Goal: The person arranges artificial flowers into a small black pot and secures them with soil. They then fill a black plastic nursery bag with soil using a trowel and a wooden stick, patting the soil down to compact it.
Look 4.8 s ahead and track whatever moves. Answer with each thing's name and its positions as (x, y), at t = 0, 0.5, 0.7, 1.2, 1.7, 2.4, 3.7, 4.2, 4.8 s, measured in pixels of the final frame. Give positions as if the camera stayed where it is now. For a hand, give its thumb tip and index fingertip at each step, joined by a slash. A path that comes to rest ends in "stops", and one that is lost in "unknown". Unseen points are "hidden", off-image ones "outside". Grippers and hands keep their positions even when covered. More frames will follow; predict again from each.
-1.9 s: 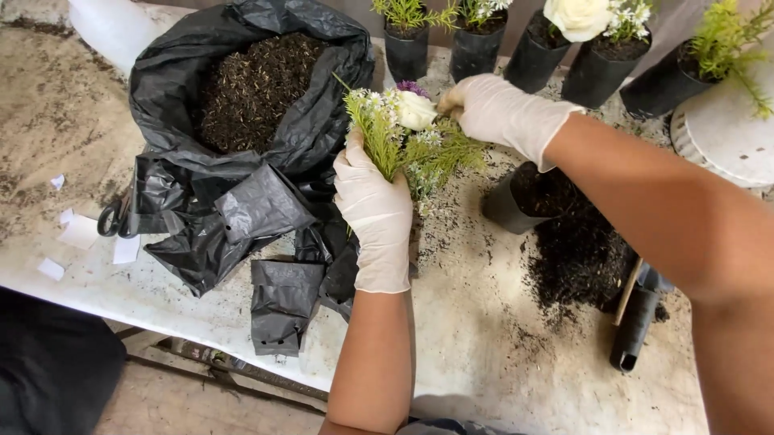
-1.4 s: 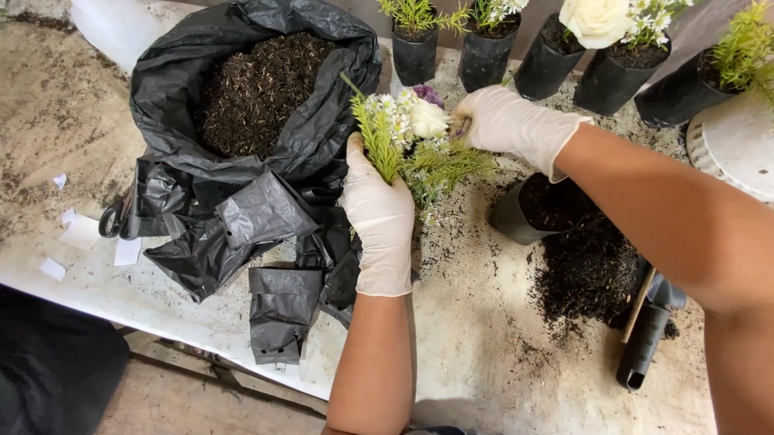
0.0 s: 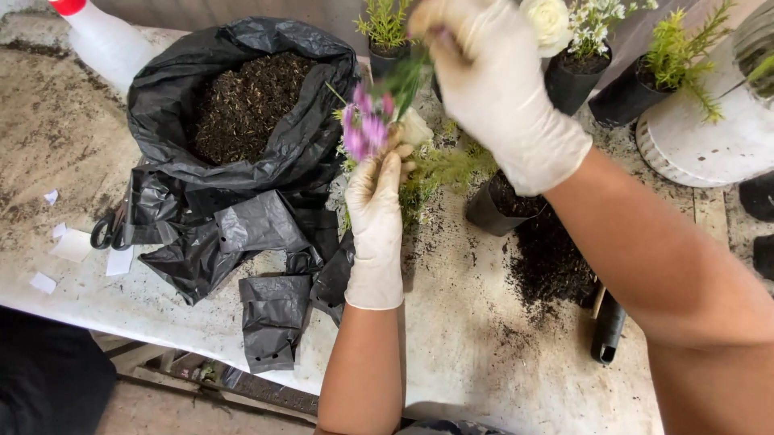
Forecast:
purple flower sprig: (377, 111) (431, 133) (479, 126) (621, 139) (580, 141) (558, 147) (524, 143) (528, 144) (534, 146)
left hand: (396, 159)/(397, 144) (440, 171)/(435, 155) (467, 159)/(467, 137) (507, 180)/(502, 131) (501, 204)/(511, 171) (514, 181)/(519, 150) (515, 172)/(511, 165) (516, 174)/(511, 163) (506, 198)/(518, 183)
right hand: (445, 30)/(414, 34) (474, 173)/(467, 157) (509, 203)/(530, 149) (577, 153)/(599, 126) (547, 155)/(559, 127) (545, 163)/(552, 143) (528, 201)/(529, 191) (510, 192)/(515, 189) (512, 198)/(525, 190)

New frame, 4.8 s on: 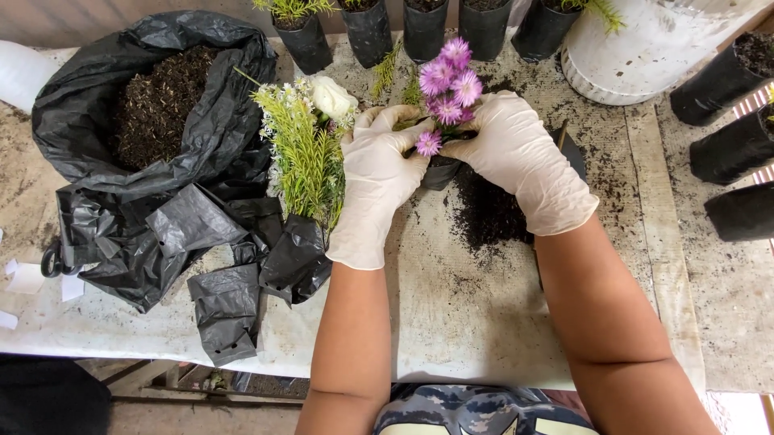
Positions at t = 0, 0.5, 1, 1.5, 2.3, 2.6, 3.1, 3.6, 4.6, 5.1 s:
purple flower sprig: (446, 92) (431, 91) (429, 90) (430, 89) (435, 88) (439, 80) (435, 82) (445, 90) (457, 96) (454, 104)
small black soil-filled pot: (440, 167) (440, 165) (440, 167) (438, 163) (422, 164) (418, 160) (423, 153) (420, 150) stops
left hand: (429, 149)/(436, 131) (432, 148)/(433, 136) (429, 153)/(432, 143) (433, 144)/(430, 132) (393, 153)/(399, 121) (420, 182)/(412, 127) (444, 179)/(410, 131) (445, 179)/(406, 132) (437, 185)/(408, 123) (443, 173)/(409, 132)
right hand: (434, 147)/(448, 138) (441, 144)/(450, 134) (431, 144)/(450, 138) (446, 141)/(439, 136) (441, 168)/(433, 167) (431, 164)/(426, 164) (447, 165)/(441, 157) (439, 176)/(434, 166) (449, 161)/(441, 152) (452, 165)/(446, 154)

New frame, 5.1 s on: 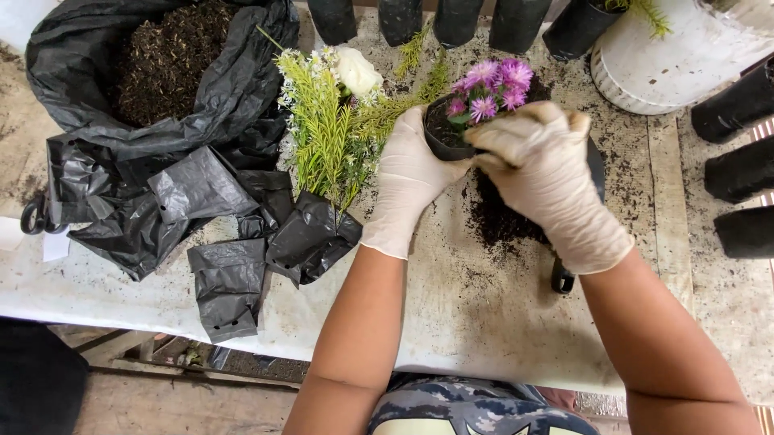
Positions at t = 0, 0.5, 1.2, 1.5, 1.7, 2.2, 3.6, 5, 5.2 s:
purple flower sprig: (487, 92) (477, 94) (476, 95) (463, 106) (470, 104) (472, 88) (475, 82) (468, 101) (470, 99)
small black soil-filled pot: (449, 132) (447, 139) (451, 138) (449, 144) (450, 143) (454, 152) (460, 150) (457, 139) (457, 142)
left hand: (470, 162)/(437, 116) (462, 172)/(446, 108) (463, 173)/(440, 107) (477, 179)/(442, 110) (471, 177)/(433, 107) (450, 139)/(443, 109) (447, 122)/(448, 113) (474, 175)/(438, 88) (473, 182)/(433, 79)
right hand: (482, 155)/(478, 143) (470, 162)/(461, 147) (478, 156)/(466, 136) (482, 144)/(476, 153) (472, 148)/(480, 147) (472, 175)/(477, 130) (462, 167)/(467, 134) (527, 173)/(523, 144) (510, 170)/(520, 140)

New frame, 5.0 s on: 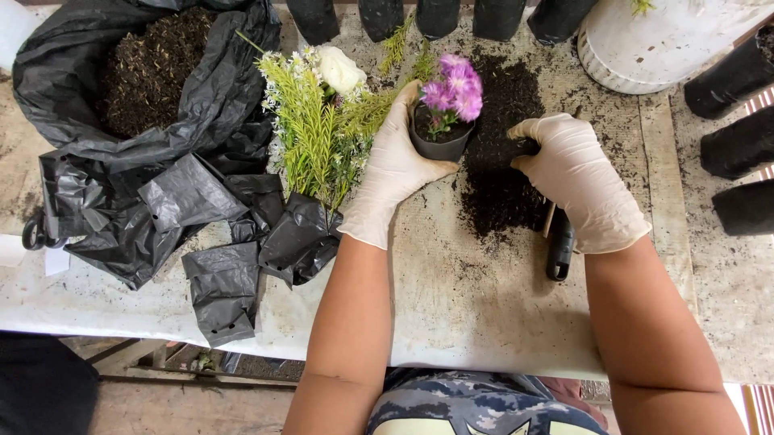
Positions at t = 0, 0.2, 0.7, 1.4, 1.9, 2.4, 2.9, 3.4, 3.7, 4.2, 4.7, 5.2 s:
purple flower sprig: (451, 93) (452, 90) (465, 97) (454, 84) (452, 82) (447, 81) (445, 83) (445, 82) (448, 83) (453, 83) (454, 81) (467, 80)
left hand: (460, 167)/(418, 82) (459, 174)/(412, 74) (474, 149)/(431, 62) (446, 127)/(428, 120) (440, 127)/(421, 124) (441, 128)/(421, 123) (440, 126)/(426, 115) (437, 129)/(425, 118) (448, 140)/(430, 79) (446, 165)/(417, 69) (442, 159)/(407, 66) (453, 156)/(408, 69)
right hand: (516, 162)/(511, 133) (497, 159)/(507, 129) (509, 158)/(509, 135) (466, 126)/(454, 106) (460, 124)/(454, 106) (493, 107)/(471, 91) (481, 122)/(468, 94) (481, 122)/(460, 100) (505, 128)/(478, 93) (501, 154)/(501, 122) (486, 163)/(500, 131) (498, 163)/(502, 126)

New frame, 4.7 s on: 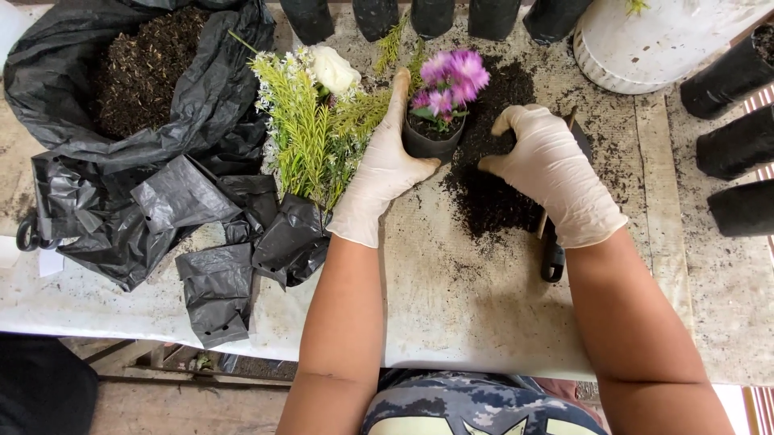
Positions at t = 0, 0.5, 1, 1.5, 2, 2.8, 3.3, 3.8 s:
purple flower sprig: (449, 83) (462, 82) (478, 84) (451, 66) (452, 65) (452, 72) stops
small black soil-filled pot: (433, 132) (435, 127) (452, 131) (443, 136) (445, 137) (448, 140) (439, 129) (443, 129)
left hand: (437, 161)/(402, 68) (449, 158)/(403, 71) (477, 121)/(454, 72) (458, 105)/(443, 81) (451, 97)/(431, 80) (459, 109)/(447, 81) (450, 159)/(430, 82) (445, 161)/(426, 65)
right hand: (481, 165)/(496, 133) (494, 165)/(498, 127) (494, 144)/(491, 123) (464, 123)/(451, 106) (473, 113)/(468, 88) (491, 153)/(503, 73) (478, 186)/(484, 122) (496, 162)/(480, 141)

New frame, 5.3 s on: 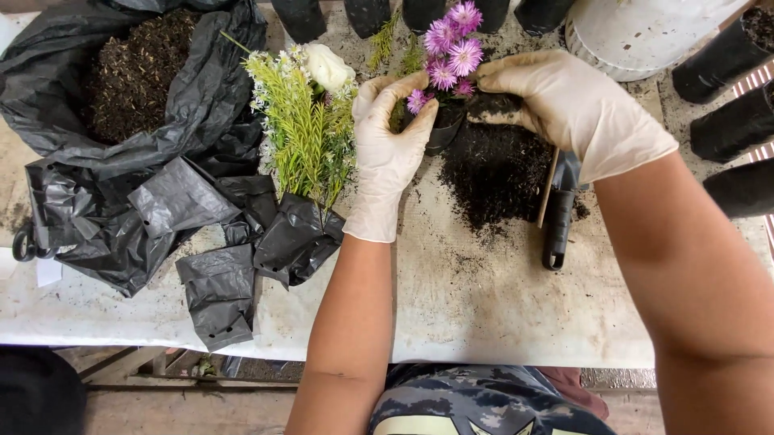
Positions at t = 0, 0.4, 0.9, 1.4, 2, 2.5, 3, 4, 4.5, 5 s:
purple flower sprig: (450, 56) (449, 56) (449, 56) (448, 55) (448, 58) (448, 58) (448, 58) (445, 55) (431, 40) (573, 39)
small black soil-filled pot: (443, 123) (442, 124) (440, 125) (439, 125) (433, 128) (436, 128) (434, 128) (434, 114) (434, 106) (528, 115)
left hand: (433, 104)/(419, 78) (432, 102)/(420, 81) (430, 102)/(418, 84) (431, 103)/(420, 84) (406, 110)/(413, 81) (412, 107)/(420, 83) (410, 110)/(421, 79) (377, 81)/(403, 76) (384, 60)/(397, 72) (453, 109)/(499, 62)
right hand: (481, 81)/(474, 74) (484, 103)/(472, 77) (494, 107)/(471, 78) (455, 112)/(463, 101) (467, 141)/(429, 120) (487, 133)/(471, 105) (484, 145)/(445, 105) (429, 154)/(460, 101) (421, 135)/(457, 71) (487, 147)/(542, 88)

